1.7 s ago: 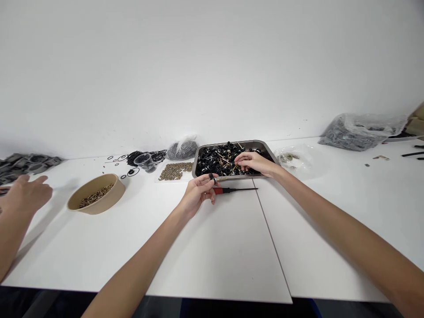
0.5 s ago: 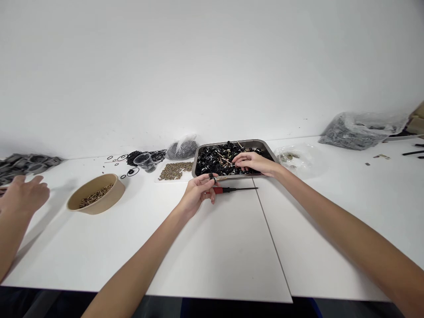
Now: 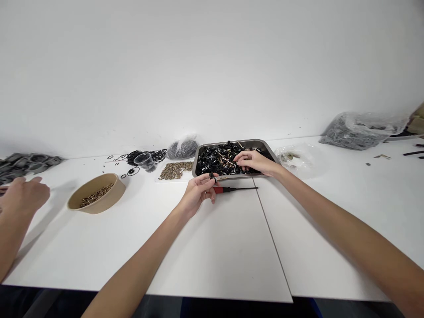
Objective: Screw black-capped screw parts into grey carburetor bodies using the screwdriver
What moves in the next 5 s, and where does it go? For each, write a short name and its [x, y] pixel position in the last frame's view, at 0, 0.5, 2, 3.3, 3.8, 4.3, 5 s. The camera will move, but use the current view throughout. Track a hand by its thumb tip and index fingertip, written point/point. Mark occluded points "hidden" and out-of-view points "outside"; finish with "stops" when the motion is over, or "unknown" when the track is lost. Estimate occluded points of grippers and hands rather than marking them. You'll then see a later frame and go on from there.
black-capped brass screw: [213, 177] [213, 177] [213, 177] [214, 177] [214, 177] [214, 176] [199, 166]
left hand: [217, 179]/[218, 177] [217, 179]/[218, 176] [216, 179]/[218, 177] [217, 179]/[219, 177] [217, 179]/[218, 177] [218, 179]/[219, 177] [202, 168]/[203, 165]

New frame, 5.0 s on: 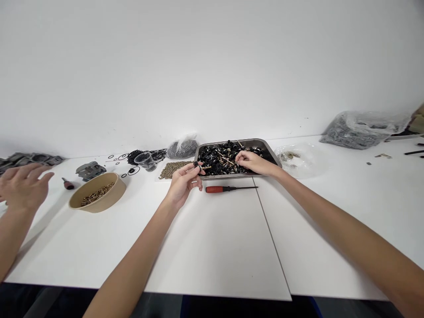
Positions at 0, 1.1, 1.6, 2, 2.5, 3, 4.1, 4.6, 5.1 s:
black-capped brass screw: [199, 165] [200, 168] [200, 169] [203, 168] [204, 169] [206, 172] [207, 172] [209, 173] [212, 168]
left hand: [202, 167]/[203, 165] [203, 168]/[199, 167] [206, 171]/[200, 169] [208, 172]/[202, 168] [208, 171]/[203, 168] [208, 171]/[203, 174] [210, 173]/[204, 172] [211, 174]/[206, 173] [209, 173]/[210, 165]

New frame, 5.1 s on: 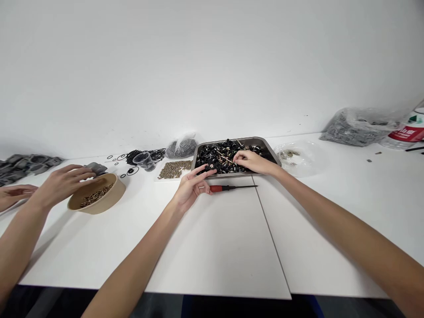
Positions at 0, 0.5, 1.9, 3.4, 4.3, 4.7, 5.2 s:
black-capped brass screw: [211, 168] [211, 167] [202, 171] [208, 171] [208, 172] [211, 172] [218, 172]
left hand: [208, 173]/[208, 165] [210, 175]/[211, 162] [199, 170]/[198, 167] [208, 181]/[210, 167] [206, 180]/[210, 169] [208, 180]/[213, 175] [207, 176]/[208, 171]
right hand: [235, 160]/[234, 162] [235, 161]/[233, 163] [214, 182]/[206, 171] [215, 186]/[209, 178] [219, 180]/[208, 171] [218, 177]/[208, 166] [218, 175]/[214, 169]

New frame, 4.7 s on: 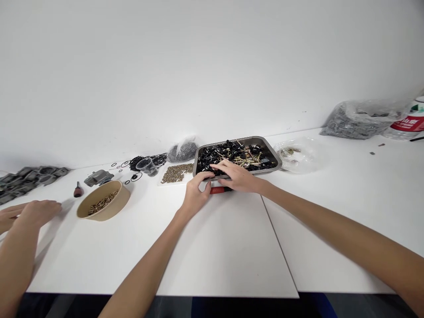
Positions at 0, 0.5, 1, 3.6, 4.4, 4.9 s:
black-capped brass screw: [213, 174] [219, 173] [223, 170] stops
grey carburetor body: [99, 178] [99, 178] [99, 178] hidden [172, 160] [201, 178]
right hand: [220, 179]/[210, 168] [220, 177]/[216, 171] [219, 177]/[217, 172] [223, 171]/[223, 165] [223, 165]/[222, 163] [224, 161]/[222, 163]

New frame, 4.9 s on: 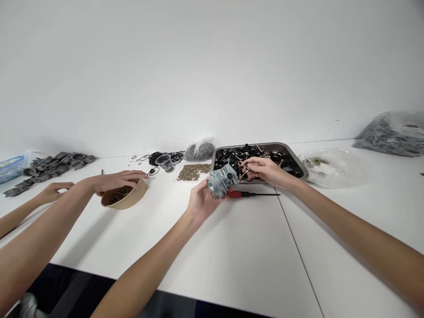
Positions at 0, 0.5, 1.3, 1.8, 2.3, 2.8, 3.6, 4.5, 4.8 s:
black-capped brass screw: [246, 170] [248, 171] [251, 167] [253, 166] [255, 166] [248, 168] [230, 187] [223, 183] [234, 191]
grey carburetor body: [223, 180] [221, 183] [240, 214] [245, 221] [253, 216] [253, 216] [253, 216] [255, 213] [260, 208]
left hand: [213, 177]/[220, 175] [210, 178]/[220, 173] [235, 198]/[241, 195] [249, 204]/[248, 208] [251, 201]/[248, 205] [232, 186]/[231, 183] [233, 194]/[234, 187] [226, 185]/[220, 178] [235, 191]/[229, 186]
right hand: [247, 165]/[243, 166] [247, 165]/[243, 167] [248, 161]/[254, 169] [249, 160]/[254, 167] [249, 159]/[256, 167] [248, 165]/[238, 164] [227, 195]/[225, 181] [259, 215]/[244, 187] [264, 209]/[259, 184]

